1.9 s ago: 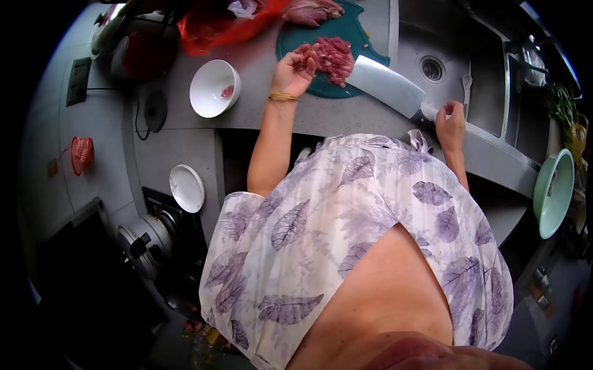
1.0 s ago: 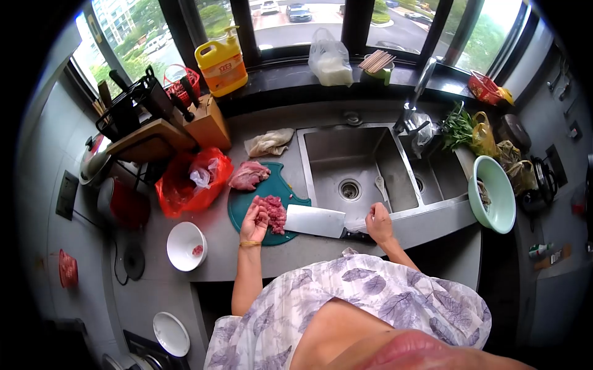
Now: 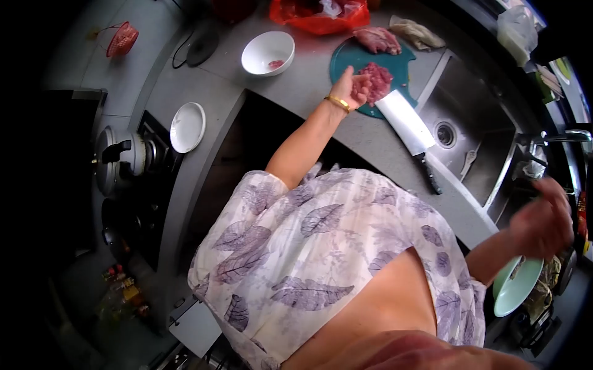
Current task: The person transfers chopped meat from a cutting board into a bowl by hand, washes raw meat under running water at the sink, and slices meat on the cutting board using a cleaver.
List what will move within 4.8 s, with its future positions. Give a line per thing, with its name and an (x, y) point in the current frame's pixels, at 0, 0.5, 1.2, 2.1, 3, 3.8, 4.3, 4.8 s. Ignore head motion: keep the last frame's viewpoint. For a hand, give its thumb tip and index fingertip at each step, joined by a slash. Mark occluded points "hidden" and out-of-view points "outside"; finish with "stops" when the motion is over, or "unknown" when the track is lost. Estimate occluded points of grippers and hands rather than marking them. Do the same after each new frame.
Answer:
small handful of chopped meat: (359, 88) (330, 74) (267, 54) (276, 59) stops
small handful of chopped meat: hidden hidden hidden hidden hidden (378, 89) (374, 87) (355, 78)
left hand: (353, 67)/(368, 76) (332, 56)/(338, 59) (273, 39)/(272, 47) (271, 58)/(277, 53) (350, 70)/(351, 67) (383, 111)/(384, 95) (376, 104)/(379, 100) (362, 84)/(357, 75)
right hand: (553, 207)/(561, 189) (500, 208)/(509, 187) (433, 163)/(439, 160) (441, 165)/(446, 163) (455, 172)/(458, 168) (465, 177)/(467, 173) (537, 235)/(544, 216) unknown

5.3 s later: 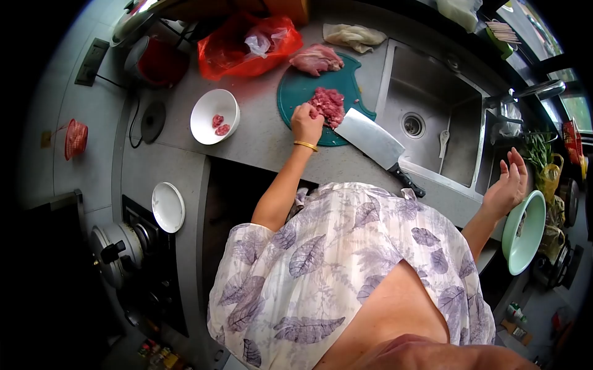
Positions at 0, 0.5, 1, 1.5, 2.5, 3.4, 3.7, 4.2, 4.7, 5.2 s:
small handful of chopped meat: (313, 112) (306, 110) (312, 107) (315, 107) hidden hidden (323, 105) (327, 110) (257, 107) (226, 120)
left hand: (317, 114)/(314, 112) (301, 101)/(305, 96) (311, 99)/(314, 93) (303, 86)/(312, 91) (300, 85)/(310, 94) (298, 84)/(309, 99) (306, 77)/(316, 98) (312, 85)/(325, 92) (239, 88)/(256, 93) (214, 98)/(226, 105)
right hand: (515, 165)/(517, 154) (494, 158)/(495, 148) (488, 163)/(490, 154) (488, 165)/(489, 157) (479, 155)/(479, 147) (474, 154)/(474, 147) (473, 156)/(473, 149) (472, 156)/(472, 150) (468, 152)/(468, 145) (465, 151)/(465, 145)

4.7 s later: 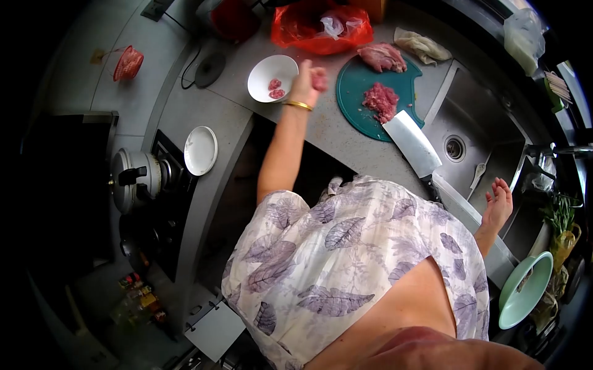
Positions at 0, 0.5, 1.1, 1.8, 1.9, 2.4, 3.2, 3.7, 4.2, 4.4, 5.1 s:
small handful of chopped meat: (318, 81) (284, 86) (283, 83) hidden hidden hidden hidden hidden hidden hidden hidden
small handful of chopped meat: hidden hidden (374, 98) (360, 95) (364, 93) (364, 93) (358, 98) (366, 100) (363, 99) (359, 99) (363, 103)
left hand: (305, 60)/(320, 69) (278, 63)/(287, 73) (375, 105)/(377, 92) (360, 100)/(360, 94) (367, 99)/(363, 92) (362, 99)/(358, 96) (357, 102)/(360, 95) (362, 101)/(365, 96) (363, 108)/(363, 104) (360, 100)/(356, 99) (366, 106)/(362, 104)
right hand: (499, 186)/(501, 181) (496, 185)/(498, 179) (472, 183)/(472, 179) (436, 196)/(444, 191) (434, 197)/(442, 190) (434, 193)/(441, 185) (445, 193)/(451, 184) (440, 189)/(443, 179) (443, 190)/(445, 182) stops

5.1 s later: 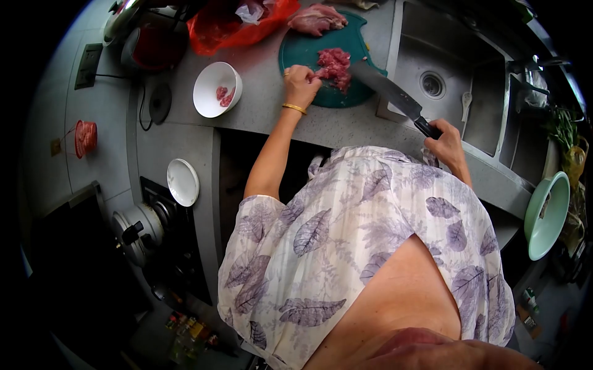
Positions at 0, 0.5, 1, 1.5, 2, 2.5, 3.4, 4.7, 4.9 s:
small handful of chopped meat: (312, 76) (298, 81) (313, 72) (316, 73) (297, 72) (310, 68) (309, 66) (300, 71) (275, 76)
left hand: (316, 77)/(311, 77) (305, 84)/(296, 72) (322, 81)/(312, 68) (321, 80)/(315, 71) (281, 65)/(289, 68) (307, 58)/(303, 56) (292, 58)/(303, 59) (281, 50)/(298, 63) (266, 53)/(277, 71)

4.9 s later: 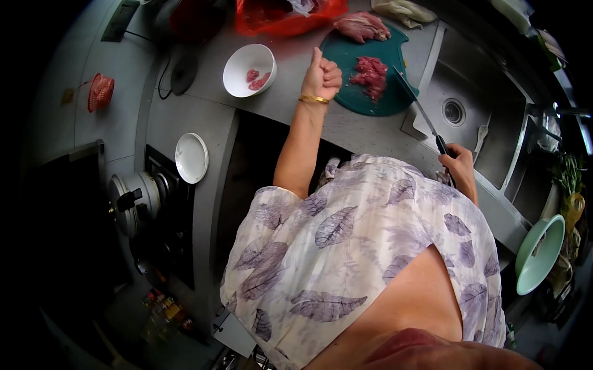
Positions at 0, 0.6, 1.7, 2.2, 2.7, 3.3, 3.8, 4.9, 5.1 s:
small handful of chopped meat: (316, 70) (258, 73) (270, 66) hidden hidden hidden hidden hidden hidden
small handful of chopped meat: hidden hidden (369, 83) (368, 81) (363, 79) (354, 71) (353, 77) (359, 86) (342, 85)
left hand: (312, 46)/(319, 65) (247, 49)/(252, 56) (376, 88)/(368, 80) (370, 92)/(369, 87) (371, 85)/(365, 76) (356, 73)/(355, 72) (353, 72)/(349, 70) (362, 93)/(359, 89) (345, 77)/(350, 73)

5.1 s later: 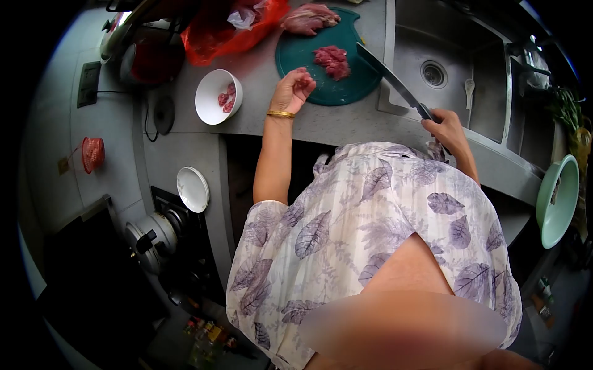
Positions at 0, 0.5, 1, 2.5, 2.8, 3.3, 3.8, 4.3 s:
small handful of chopped meat: (304, 84) (316, 75) (318, 75) hidden hidden (218, 88) (227, 88) (227, 88)
left hand: (304, 76)/(307, 70) (312, 68)/(316, 65) (314, 64)/(317, 60) (294, 56)/(305, 68) (291, 55)/(308, 55) (200, 83)/(213, 78) (193, 88)/(203, 89) (317, 61)/(314, 46)

